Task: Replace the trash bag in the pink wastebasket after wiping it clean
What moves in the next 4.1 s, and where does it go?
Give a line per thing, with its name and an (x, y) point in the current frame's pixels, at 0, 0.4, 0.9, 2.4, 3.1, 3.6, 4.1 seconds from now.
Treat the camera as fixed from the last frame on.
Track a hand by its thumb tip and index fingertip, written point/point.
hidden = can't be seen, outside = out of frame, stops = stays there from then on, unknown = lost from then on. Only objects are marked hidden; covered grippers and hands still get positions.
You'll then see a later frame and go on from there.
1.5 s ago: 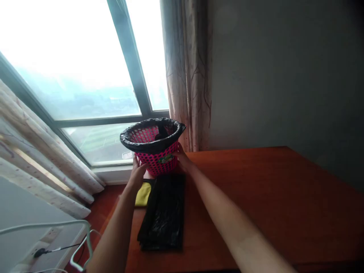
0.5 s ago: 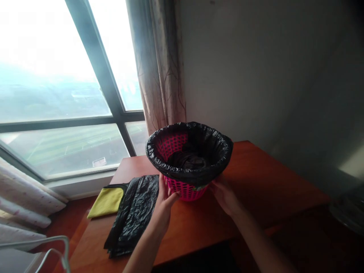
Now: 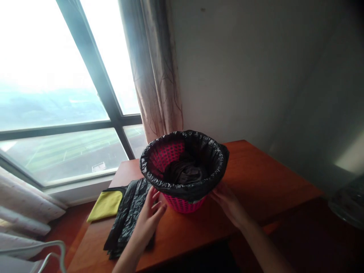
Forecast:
black trash bag with red drawstrings: (187, 164) (188, 164) (187, 166) (189, 155) stops
left hand: (165, 200)/(157, 184) (139, 172)/(143, 170) (150, 187)/(150, 184) unknown
right hand: (214, 187)/(211, 174) (230, 157)/(223, 160) (226, 174)/(223, 178) (207, 138)/(206, 136) (208, 124)/(206, 123) (207, 126)/(206, 125) (194, 132)/(193, 130)

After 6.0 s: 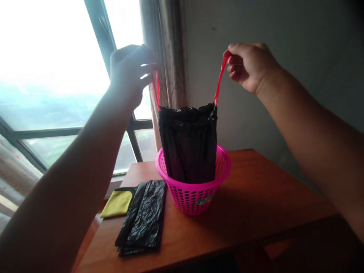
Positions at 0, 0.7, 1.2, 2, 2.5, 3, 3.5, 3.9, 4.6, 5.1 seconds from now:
black trash bag with red drawstrings: (189, 146) (193, 156) (195, 165) (202, 164) (203, 166) (198, 166) stops
right hand: (232, 45)/(225, 54) (199, 129)/(196, 127) (216, 135)/(215, 136) (190, 129)/(189, 131) (179, 135)/(184, 135) (197, 137)/(197, 138) (198, 142)/(196, 141) (198, 137)/(190, 138) (193, 140)/(196, 146) (194, 140)/(196, 144)

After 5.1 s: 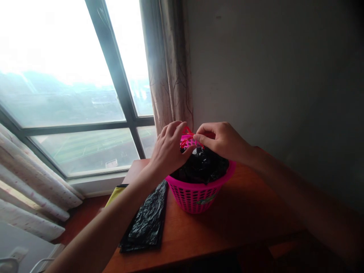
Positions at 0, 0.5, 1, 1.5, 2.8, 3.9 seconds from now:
black trash bag with red drawstrings: (200, 166) (199, 166) (200, 166) (197, 162) (194, 153) (197, 160)
left hand: (193, 145)/(190, 126) (190, 145)/(193, 149) (188, 142)/(190, 136) (178, 146)/(180, 141) (165, 115)/(164, 123) (148, 160)/(142, 167)
right hand: (195, 137)/(197, 142) (195, 138)/(196, 143) (195, 139)/(198, 144) (204, 131)/(202, 131) (212, 109)/(214, 109) (244, 151)/(243, 151)

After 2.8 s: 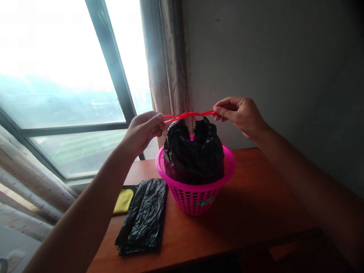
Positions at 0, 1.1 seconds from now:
black trash bag with red drawstrings: (194, 154) (197, 161)
left hand: (164, 116)/(163, 124) (148, 161)/(142, 168)
right hand: (212, 110)/(214, 110) (243, 152)/(243, 152)

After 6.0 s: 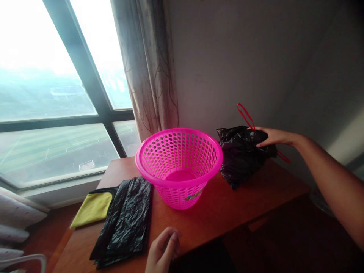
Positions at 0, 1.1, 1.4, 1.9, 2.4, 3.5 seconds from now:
folded black trash bags: (125, 220) (125, 220) (125, 220) (131, 211) (133, 212) (137, 201)
left hand: (178, 235)/(181, 240) (175, 234)/(178, 242) (147, 234)/(151, 227) (148, 229)/(149, 215) (169, 221)/(160, 199) (157, 214)/(157, 200)
right hand: (257, 142)/(250, 129) (223, 174)/(221, 168) (213, 187)/(213, 183) (211, 191)/(209, 186) (209, 191)/(208, 183) (206, 193)/(205, 182)

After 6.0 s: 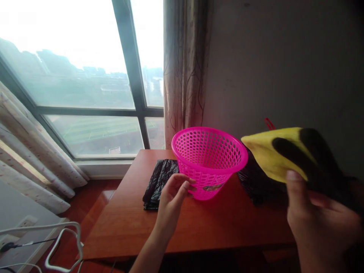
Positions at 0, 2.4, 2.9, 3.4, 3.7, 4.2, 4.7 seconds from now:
yellow cleaning cloth: hidden (231, 182) (231, 182) (231, 182) (218, 184) (205, 184) (215, 187)
left hand: (191, 184)/(191, 183) (179, 166)/(179, 166) (181, 169)/(182, 167) (182, 167)/(183, 169) (192, 170)/(190, 172) (186, 168)/(186, 172) (181, 163)/(182, 167)

